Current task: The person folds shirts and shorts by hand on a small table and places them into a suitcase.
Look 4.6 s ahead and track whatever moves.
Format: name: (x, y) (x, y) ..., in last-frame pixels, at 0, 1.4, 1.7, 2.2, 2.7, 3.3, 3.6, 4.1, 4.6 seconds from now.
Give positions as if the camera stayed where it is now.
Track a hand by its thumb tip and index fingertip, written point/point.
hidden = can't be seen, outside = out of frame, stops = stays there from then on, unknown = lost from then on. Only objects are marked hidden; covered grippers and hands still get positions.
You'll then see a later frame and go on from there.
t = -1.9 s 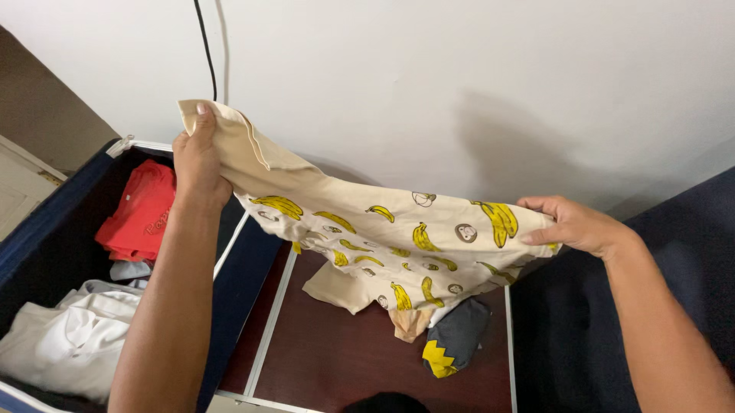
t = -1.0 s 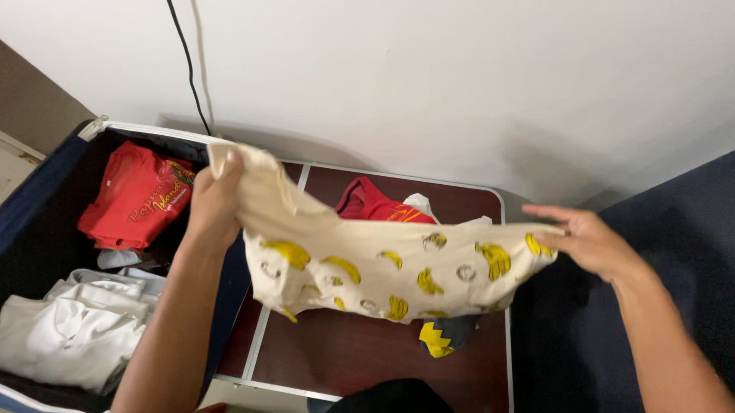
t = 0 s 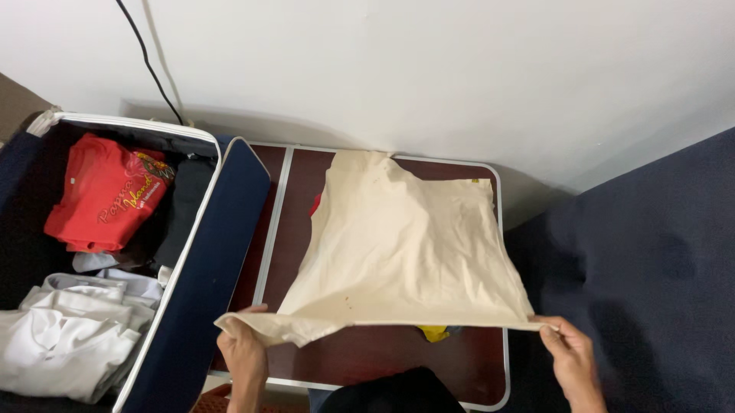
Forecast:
cream banana-print T-shirt: (396, 255) (405, 254) (404, 256) (398, 300) (392, 306) (395, 302) (390, 302) (394, 302) (393, 296)
left hand: (231, 314)/(266, 312) (314, 279)/(303, 273) (322, 310)/(318, 306) (278, 351)/(282, 356) (295, 348)/(281, 356) (298, 338)/(296, 347) (297, 351)/(291, 348) (299, 357)/(286, 350) (292, 377)/(292, 382)
right hand: (543, 326)/(530, 321) (510, 295)/(499, 298) (505, 316)/(501, 315) (511, 338)/(511, 341) (493, 330)/(495, 341) (495, 326)/(503, 331) (499, 342)/(508, 348) (328, 313)/(348, 289) (334, 279)/(332, 271)

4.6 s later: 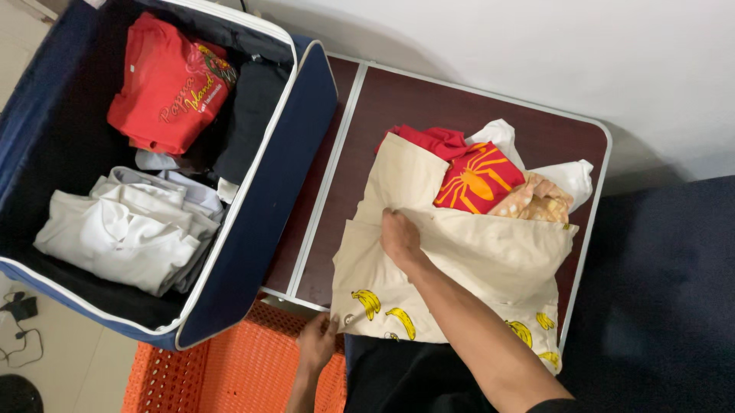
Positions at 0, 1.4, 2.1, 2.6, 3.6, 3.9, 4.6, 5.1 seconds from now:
cream banana-print T-shirt: (450, 262) (452, 276) (456, 250) (462, 237) (455, 256) (452, 250) (452, 251) (460, 251)
left hand: (336, 319)/(334, 322) (378, 206)/(357, 182) (404, 165)/(400, 157) (397, 141)/(406, 129) (364, 263)/(366, 263) (369, 237)/(369, 234) (383, 182)/(380, 180) (396, 208)/(385, 179)
right hand: (389, 232)/(389, 224) (562, 247)/(582, 226) (531, 225)/(546, 218) (564, 207)/(572, 200) (562, 270)/(567, 259) (566, 279)/(563, 269) (563, 231)/(567, 235) (555, 233)/(563, 238)

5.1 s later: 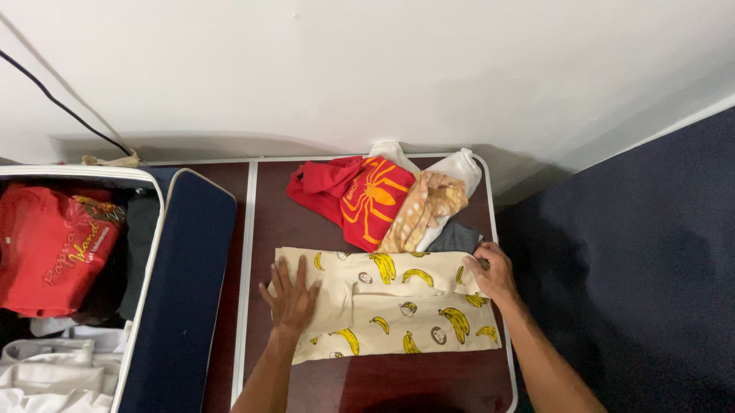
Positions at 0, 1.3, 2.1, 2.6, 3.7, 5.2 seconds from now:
cream banana-print T-shirt: (388, 303) (375, 296) (419, 312) (382, 315) (429, 321) (426, 304)
left hand: (319, 280)/(301, 256) (459, 260)/(462, 244) (490, 249)/(498, 252) (398, 254)/(410, 250) (463, 255)/(463, 242) (407, 250)/(410, 239)
right hand: (466, 259)/(475, 261) (476, 321)/(498, 318) (508, 337)/(510, 337) (414, 353)/(419, 344) (504, 347)/(511, 357) (474, 318)/(481, 311)

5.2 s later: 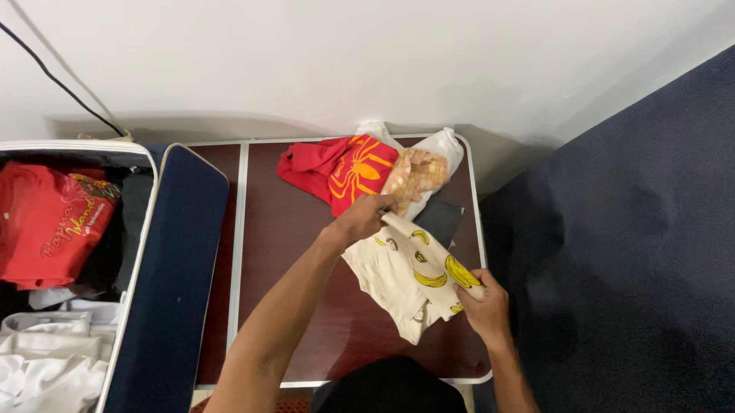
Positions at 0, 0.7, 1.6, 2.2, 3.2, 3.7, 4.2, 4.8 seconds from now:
cream banana-print T-shirt: (411, 273) (389, 291) (389, 294) (400, 307) (413, 301) (416, 315) (368, 339) (165, 308)
left hand: (392, 222)/(395, 211) (356, 269)/(349, 251) (365, 248)/(363, 234) (341, 323)/(352, 307) (370, 264)/(358, 254) (374, 278)/(374, 283) (305, 327)/(320, 327) (112, 365)/(128, 338)
right hand: (456, 285)/(463, 278) (407, 323)/(426, 291) (414, 314)/(420, 303) (435, 341)/(429, 325) (454, 299)/(469, 299) (448, 314)/(444, 314) (431, 290)/(410, 278) (214, 248)/(165, 268)

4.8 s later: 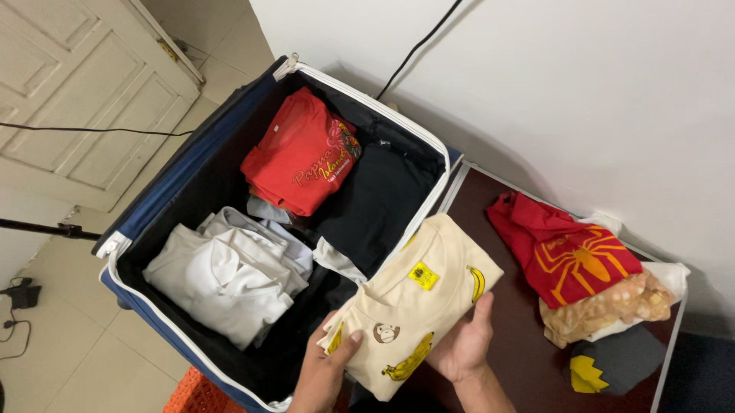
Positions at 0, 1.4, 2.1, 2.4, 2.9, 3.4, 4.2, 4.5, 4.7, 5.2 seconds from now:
cream banana-print T-shirt: (411, 307) (301, 141) stops
grey shorts with yellow cartoon print: (614, 361) (614, 361) (597, 383) (561, 403) (538, 411) (514, 402) outside (533, 405) (565, 381) (521, 408)
left hand: (360, 332)/(364, 308) (264, 203)/(262, 193) (488, 386)/(487, 362) (528, 406)/(511, 386) (494, 399)/(474, 374) outside/(467, 370) (501, 382)/(479, 363) (508, 380)/(508, 361) (513, 389)/(524, 374) outside/(461, 410)
right hand: (492, 291)/(425, 271) (527, 375)/(519, 367) (587, 395)/(596, 391) outside/(540, 411) outside outside (530, 390)/(543, 378) (551, 392)/(561, 373) outside/(599, 410) outside

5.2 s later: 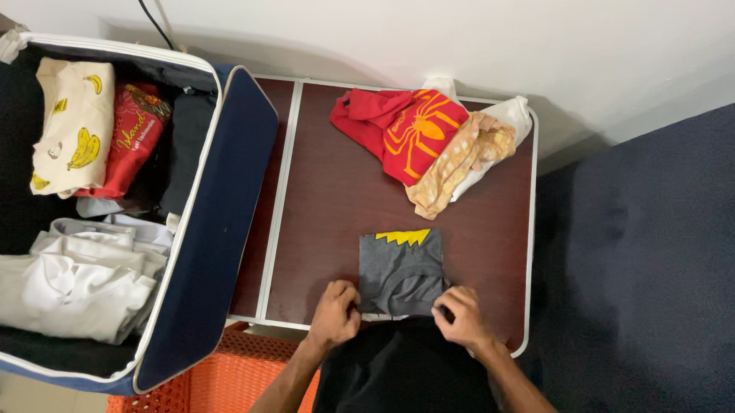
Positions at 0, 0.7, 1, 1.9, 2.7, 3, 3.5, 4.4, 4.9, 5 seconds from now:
grey shorts with yellow cartoon print: (401, 273) (402, 272) (377, 265) (395, 273) (129, 188) (155, 166) (163, 150) (171, 142) stops
red spider-print shirt: (402, 131) (402, 131) (402, 131) (402, 131) (402, 131) (402, 131) (402, 131) (402, 131) (363, 194) (358, 203)
tan patterned garment: (462, 161) (462, 161) (462, 161) (462, 161) (462, 161) (462, 161) (462, 161) (458, 157) (438, 194) (434, 204)
white garment: (511, 117) (511, 117) (511, 117) (511, 117) (511, 117) (511, 117) (511, 117) (511, 117) (450, 139) (442, 140)
left hand: (356, 309)/(355, 301) (366, 254)/(375, 245) (385, 240)/(391, 208) (373, 273)/(374, 272) (108, 210)/(113, 198) (144, 189)/(146, 188) (204, 206)/(221, 212) (265, 262)/(259, 239) (398, 225)/(377, 208) (392, 232)/(382, 218)
right hand: (435, 306)/(438, 301) (401, 314)/(413, 310) (401, 279)/(416, 278) (404, 261)/(405, 257) (121, 153)/(121, 137) (133, 132)/(142, 120) (174, 112)/(169, 107) (403, 173)/(409, 174) (390, 250)/(394, 236) (384, 261)/(384, 252)

